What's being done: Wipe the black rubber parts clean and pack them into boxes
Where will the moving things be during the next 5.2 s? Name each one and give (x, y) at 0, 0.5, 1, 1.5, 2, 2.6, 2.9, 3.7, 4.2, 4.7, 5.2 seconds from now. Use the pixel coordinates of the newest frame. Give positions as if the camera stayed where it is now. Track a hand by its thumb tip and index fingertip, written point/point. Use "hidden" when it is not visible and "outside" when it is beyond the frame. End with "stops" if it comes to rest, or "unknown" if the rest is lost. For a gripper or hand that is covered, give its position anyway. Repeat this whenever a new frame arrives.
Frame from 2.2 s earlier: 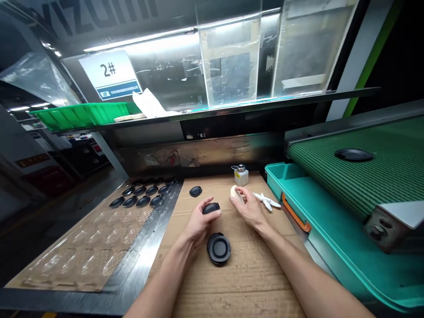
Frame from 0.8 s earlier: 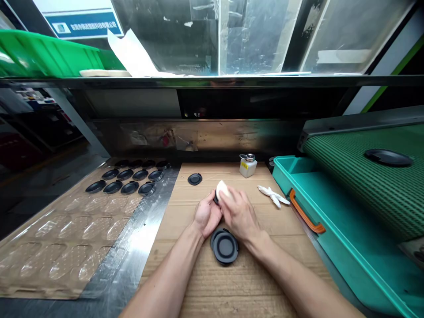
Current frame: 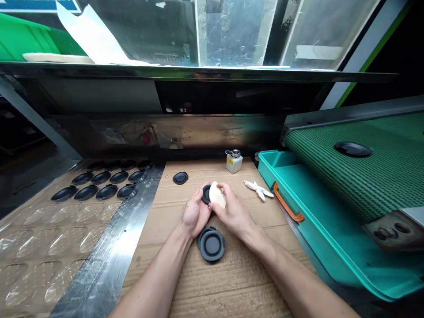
black rubber cap: (207, 194) (208, 194) (200, 198) (204, 198) (207, 197) (207, 198) (180, 226) (177, 227) stops
black rubber cap: (212, 245) (212, 245) (212, 245) (212, 245) (212, 245) (212, 245) (212, 245) (221, 207) (219, 192) stops
white half-round pad: (217, 194) (215, 182) (227, 189) (211, 206) (231, 190) (230, 191) (230, 191) (233, 187) (227, 180) stops
left hand: (203, 189)/(209, 183) (205, 189)/(211, 183) (192, 191)/(207, 191) (196, 186)/(213, 195) (209, 188)/(208, 184) (220, 203)/(202, 181) (185, 209)/(180, 214) (230, 200)/(224, 199) (212, 184)/(220, 180) (214, 185)/(223, 180) (214, 186)/(219, 180)
right hand: (213, 203)/(215, 186) (213, 196)/(212, 188) (229, 185)/(230, 184) (214, 197)/(215, 194) (233, 187)/(233, 184) (232, 189)/(233, 185) (232, 189)/(233, 186) (237, 185)/(237, 181) (227, 188)/(229, 178) (225, 188)/(227, 178) (225, 190)/(226, 185)

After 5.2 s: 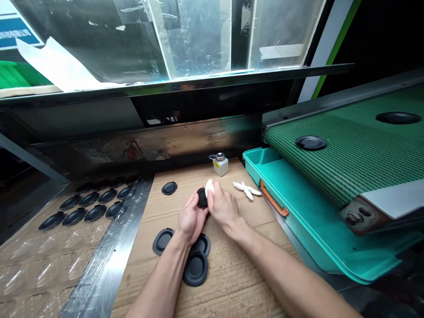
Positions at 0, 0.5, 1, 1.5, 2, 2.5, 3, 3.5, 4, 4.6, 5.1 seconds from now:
black rubber cap: (202, 198) (195, 202) (201, 202) (200, 199) (202, 204) (195, 199) (190, 202) (157, 242) (160, 244) (163, 247) (163, 247)
white half-round pad: (209, 187) (203, 201) (209, 190) (204, 208) (203, 196) (218, 190) (215, 196) (217, 197) (217, 196) (202, 203) (200, 205)
left hand: (197, 195)/(202, 188) (192, 195)/(200, 191) (196, 196)/(204, 193) (197, 195)/(203, 192) (198, 195)/(205, 193) (187, 195)/(198, 191) (182, 197)/(196, 193) (168, 235)/(159, 225) (200, 275)/(198, 247) (194, 193)/(209, 190) (194, 197)/(204, 192)
right hand: (208, 197)/(210, 192) (206, 199)/(206, 189) (210, 192)/(212, 182) (205, 205)/(203, 203) (211, 191)/(208, 184) (220, 188)/(220, 182) (218, 193)/(218, 188) (219, 194)/(218, 189) (219, 194)/(219, 189) (206, 200)/(204, 189) (205, 201)/(205, 188)

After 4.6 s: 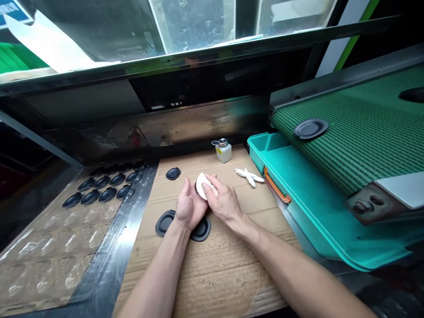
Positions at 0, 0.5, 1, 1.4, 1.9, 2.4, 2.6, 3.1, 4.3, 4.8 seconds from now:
black rubber cap: hidden hidden (197, 188) (202, 188) (204, 189) (193, 185) (188, 186) (166, 218) (165, 224) (165, 224)
black rubber cap: (200, 229) (200, 229) (200, 229) (200, 229) (200, 229) (200, 229) (200, 229) (200, 229) (207, 186) (200, 185)
white half-round pad: (203, 185) (201, 188) (200, 186) (209, 176) (214, 179) (219, 175) (219, 179) (221, 180) (225, 169) (204, 187)
left hand: (195, 175)/(210, 174) (196, 180)/(206, 176) (195, 181)/(204, 178) (192, 182)/(203, 178) (196, 182)/(206, 180) (184, 182)/(197, 177) (175, 183)/(193, 177) (172, 215)/(164, 205) (207, 182)/(207, 180) (196, 179)/(205, 174)
right hand: (207, 183)/(206, 173) (206, 184)/(207, 171) (203, 187)/(202, 174) (210, 181)/(209, 173) (211, 181)/(209, 174) (221, 175)/(220, 168) (223, 176)/(221, 170) (222, 178)/(221, 172) (229, 166)/(229, 161) (209, 181)/(209, 172)

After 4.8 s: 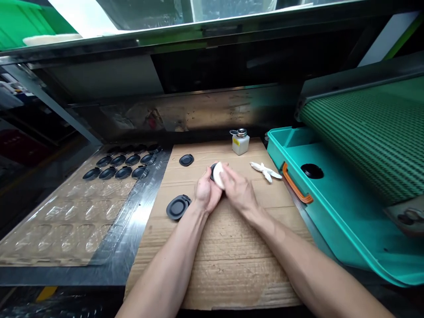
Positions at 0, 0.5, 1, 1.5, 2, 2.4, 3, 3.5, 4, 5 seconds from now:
black rubber cap: (215, 172) (219, 173) (215, 170) (218, 169) (221, 168) (221, 172) (224, 173) (220, 172) (221, 172) hidden
white half-round pad: (219, 175) (242, 160) (239, 162) (220, 173) (219, 177) (226, 165) (245, 161) (235, 179) (243, 180) (243, 180)
twisted white cloth: (266, 171) (266, 171) (266, 171) (266, 171) (266, 171) (266, 171) (266, 171) (266, 171) (256, 167) hidden
right hand: (226, 170)/(226, 161) (246, 158)/(247, 149) (243, 160)/(242, 154) (223, 171)/(223, 160) (224, 172)/(223, 163) (225, 172)/(224, 162) (247, 159)/(248, 151) (237, 172)/(235, 172) (254, 166)/(255, 161) unknown

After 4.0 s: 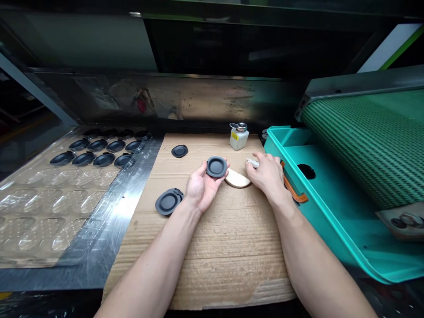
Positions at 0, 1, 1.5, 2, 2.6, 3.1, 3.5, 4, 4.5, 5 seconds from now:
black rubber cap: (217, 167) hidden hidden (254, 195) (215, 168) (210, 166) (213, 166) stops
twisted white cloth: (254, 163) outside outside outside (242, 119) (240, 121) (213, 176) (220, 171) (216, 177) (247, 167)

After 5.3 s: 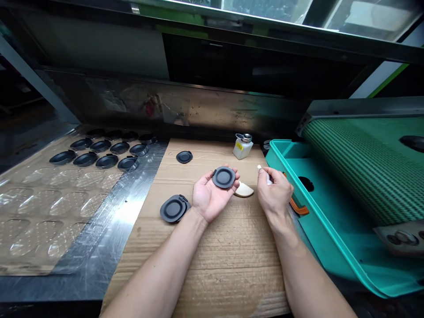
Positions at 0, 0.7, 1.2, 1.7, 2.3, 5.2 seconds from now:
black rubber cap: (173, 209) (173, 209) (173, 209) (179, 210) (152, 254) hidden
black rubber cap: (224, 178) (226, 177) (240, 182) (219, 203) (218, 203) hidden
twisted white cloth: (265, 175) (259, 181) (261, 187) (263, 194) stops
left hand: (214, 171)/(226, 166) (218, 169)/(231, 165) (237, 175)/(240, 172) (186, 222)/(180, 196) (163, 261)/(157, 232) unknown
right hand: (264, 171)/(261, 170) (257, 180)/(257, 180) (236, 191)/(241, 168) (215, 215)/(214, 192) (215, 216)/(214, 193) unknown

